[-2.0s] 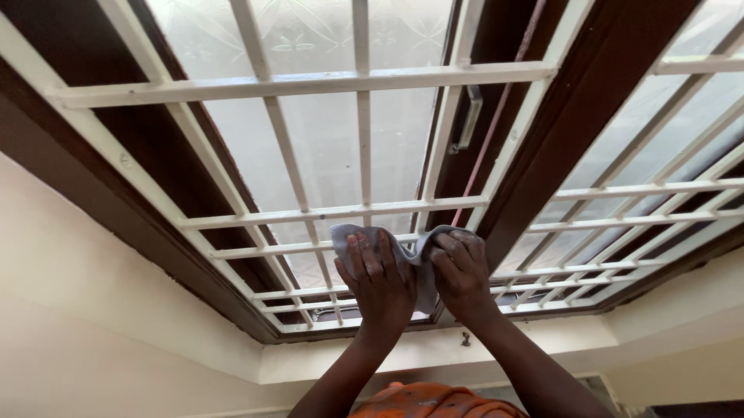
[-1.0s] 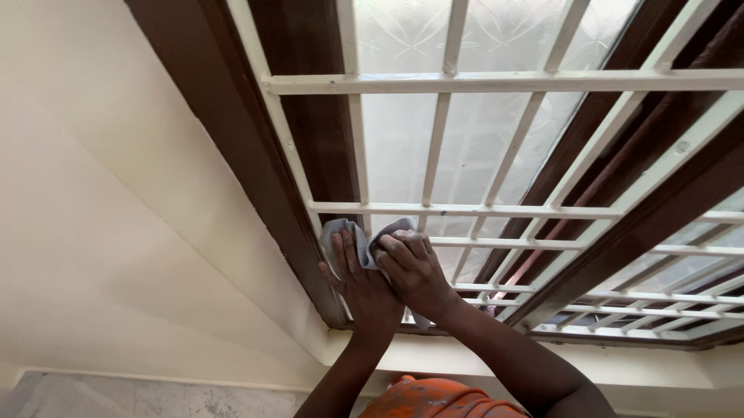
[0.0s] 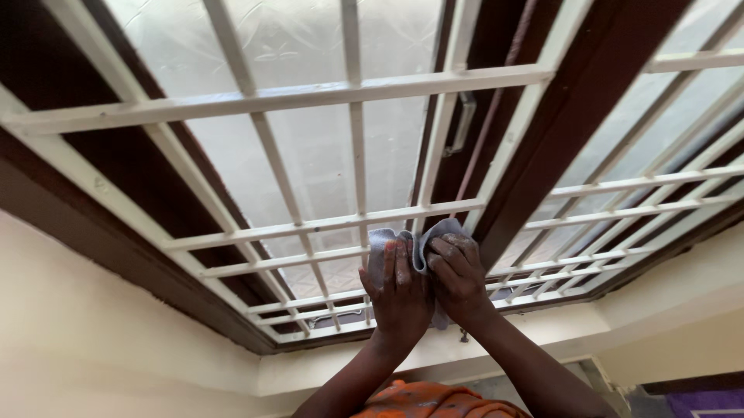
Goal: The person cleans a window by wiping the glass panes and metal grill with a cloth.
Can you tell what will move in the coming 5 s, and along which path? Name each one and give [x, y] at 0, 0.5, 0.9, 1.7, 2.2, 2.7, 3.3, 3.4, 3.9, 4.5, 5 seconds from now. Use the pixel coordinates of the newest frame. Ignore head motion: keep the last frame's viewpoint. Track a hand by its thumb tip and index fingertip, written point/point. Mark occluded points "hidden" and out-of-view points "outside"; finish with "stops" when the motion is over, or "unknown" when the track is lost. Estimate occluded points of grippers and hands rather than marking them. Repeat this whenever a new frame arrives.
grey cleaning cloth: [420, 253] [274, 300] [233, 305] [417, 255] [369, 270] [247, 300] [287, 286] [311, 280] [417, 250] [358, 265] [249, 290]
left hand: [423, 274]/[410, 250] [287, 304]/[271, 292] [262, 312]/[235, 296] [425, 268]/[408, 242] [378, 287]/[362, 264] [269, 306]/[242, 289] [315, 293]/[284, 274] [336, 290]/[308, 269] [429, 268]/[411, 240] [379, 284]/[351, 257] [275, 307]/[242, 282]
right hand: [427, 265]/[426, 254] [280, 308]/[267, 295] [241, 319]/[227, 304] [424, 262]/[423, 251] [377, 275]/[370, 264] [255, 311]/[243, 297] [298, 300]/[287, 282] [320, 292]/[312, 274] [426, 260]/[426, 245] [372, 280]/[366, 259] [259, 338]/[258, 283]

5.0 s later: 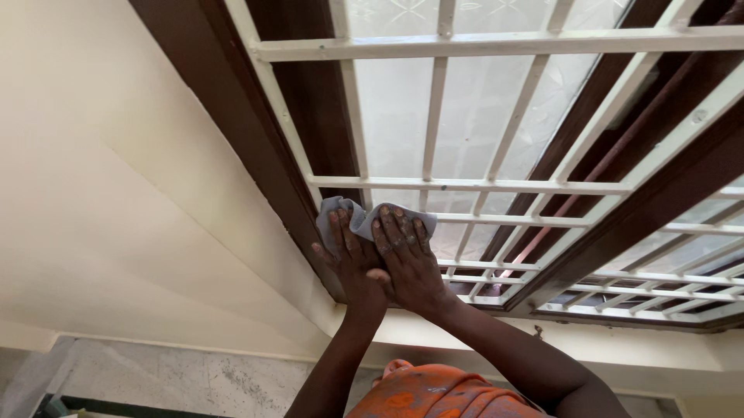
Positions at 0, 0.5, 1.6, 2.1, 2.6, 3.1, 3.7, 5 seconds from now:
grey cleaning cloth: [367, 226] [402, 224] [474, 226] [375, 226] [416, 229] [504, 228] [407, 232] [489, 236]
left hand: [382, 248]/[360, 218] [415, 238]/[381, 206] [466, 249]/[454, 213] [376, 238]/[352, 210] [413, 239]/[372, 213] [491, 253]/[465, 217] [404, 244]/[367, 217] [482, 249]/[448, 224]
right hand: [370, 269]/[380, 222] [400, 270]/[421, 215] [454, 269]/[484, 219] [365, 266]/[389, 217] [421, 263]/[451, 220] [505, 255]/[555, 221] [409, 261]/[442, 219] [492, 258]/[529, 230]

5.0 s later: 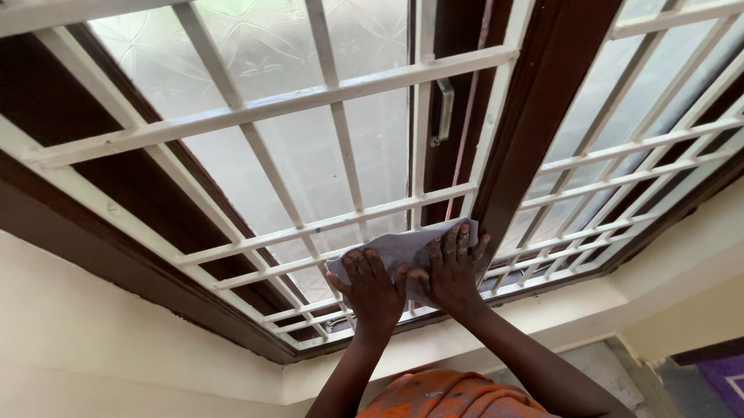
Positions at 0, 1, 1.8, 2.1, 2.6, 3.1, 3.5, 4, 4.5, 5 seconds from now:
grey cleaning cloth: [406, 251] [322, 276] [404, 252] [382, 258] [324, 275] [377, 277] [410, 271] [372, 274] [319, 292] [375, 272]
left hand: [404, 266]/[367, 251] [314, 289]/[265, 277] [394, 273]/[363, 250] [369, 278]/[341, 256] [306, 289]/[269, 274] [370, 281]/[327, 263] [409, 277]/[369, 256] [359, 280]/[319, 267] [314, 289]/[267, 274] [384, 286]/[345, 262]
right hand: [414, 271]/[435, 237] [341, 296]/[354, 256] [419, 270]/[444, 234] [398, 275]/[421, 241] [346, 292]/[358, 258] [394, 283]/[407, 253] [427, 280]/[442, 253] [396, 284]/[407, 251] [334, 296]/[340, 263] [387, 281]/[390, 252]

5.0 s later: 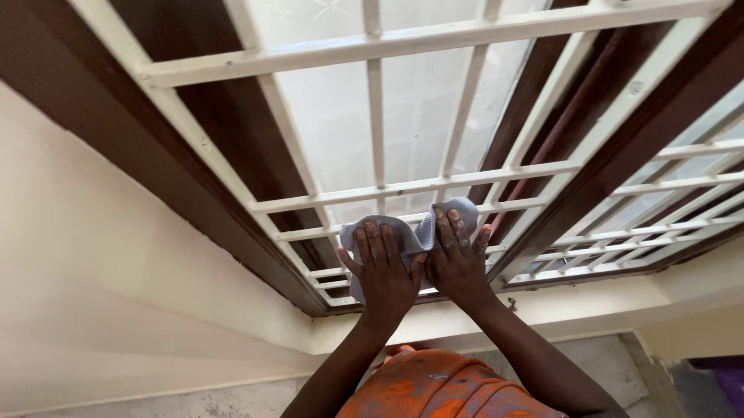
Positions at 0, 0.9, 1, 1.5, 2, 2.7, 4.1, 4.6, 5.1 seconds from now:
grey cleaning cloth: [414, 240] [456, 228] [428, 238] [332, 257] [361, 252] [470, 231] [338, 257] [434, 240] [493, 227]
left hand: [421, 255]/[384, 227] [451, 246]/[439, 214] [426, 249]/[409, 219] [342, 258]/[306, 238] [372, 255]/[335, 236] [465, 242]/[455, 213] [344, 256]/[307, 241] [435, 245]/[411, 223] [491, 241]/[485, 210]
right hand: [424, 250]/[431, 221] [452, 245]/[469, 218] [432, 250]/[444, 222] [340, 268]/[340, 239] [375, 261]/[371, 235] [476, 248]/[482, 220] [356, 260]/[358, 253] [446, 248]/[449, 228] [497, 239]/[502, 210]

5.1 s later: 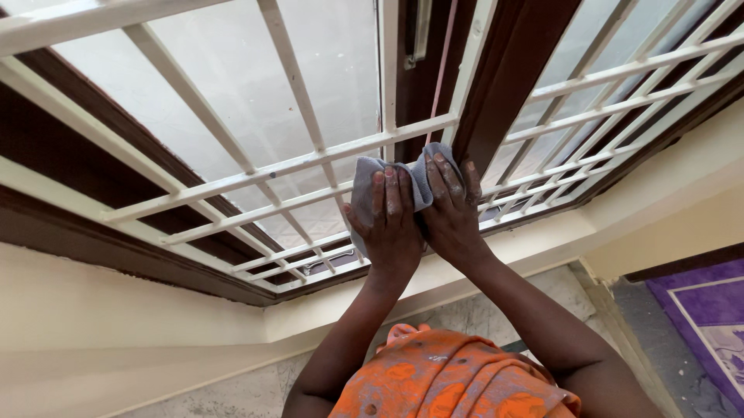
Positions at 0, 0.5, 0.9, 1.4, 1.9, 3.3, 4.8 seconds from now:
grey cleaning cloth: [409, 190] [329, 219] [281, 228] [291, 226] [365, 208] [276, 230] [409, 198]
left hand: [410, 205]/[398, 174] [322, 223]/[291, 202] [268, 240]/[228, 218] [282, 235]/[232, 218] [352, 215]/[310, 197] [260, 234]/[217, 216] [397, 206]/[364, 181]
right hand: [417, 203]/[415, 172] [347, 209]/[349, 197] [301, 211]/[305, 199] [318, 202]/[319, 203] [393, 185]/[393, 183] [300, 206]/[297, 199] [428, 180]/[421, 164]

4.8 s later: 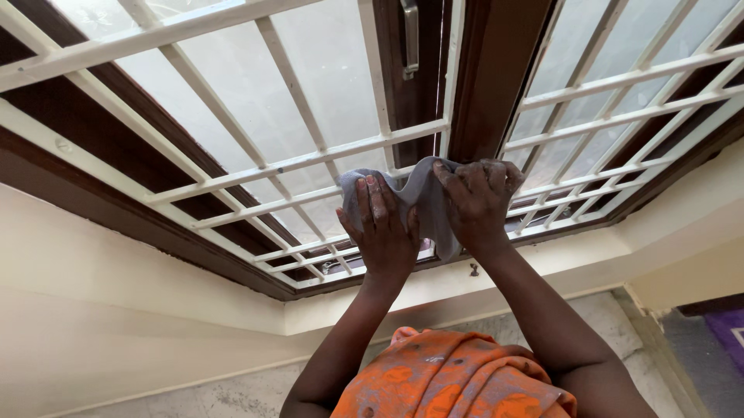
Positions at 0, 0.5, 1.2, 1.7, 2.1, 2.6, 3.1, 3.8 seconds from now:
grey cleaning cloth: [424, 200] [389, 207] [295, 227] [284, 226] [339, 213] [418, 202] [424, 202] [408, 201]
left hand: [413, 208]/[382, 182] [373, 214]/[345, 190] [280, 230]/[241, 213] [269, 228]/[218, 218] [325, 218]/[279, 204] [401, 213]/[368, 187] [398, 209]/[374, 185] [373, 214]/[353, 192]
right hand: [444, 183]/[437, 167] [411, 192]/[407, 177] [318, 211]/[305, 199] [314, 213]/[298, 203] [374, 200]/[362, 188] [449, 182]/[444, 169] [451, 186]/[447, 169] [445, 186]/[442, 175]

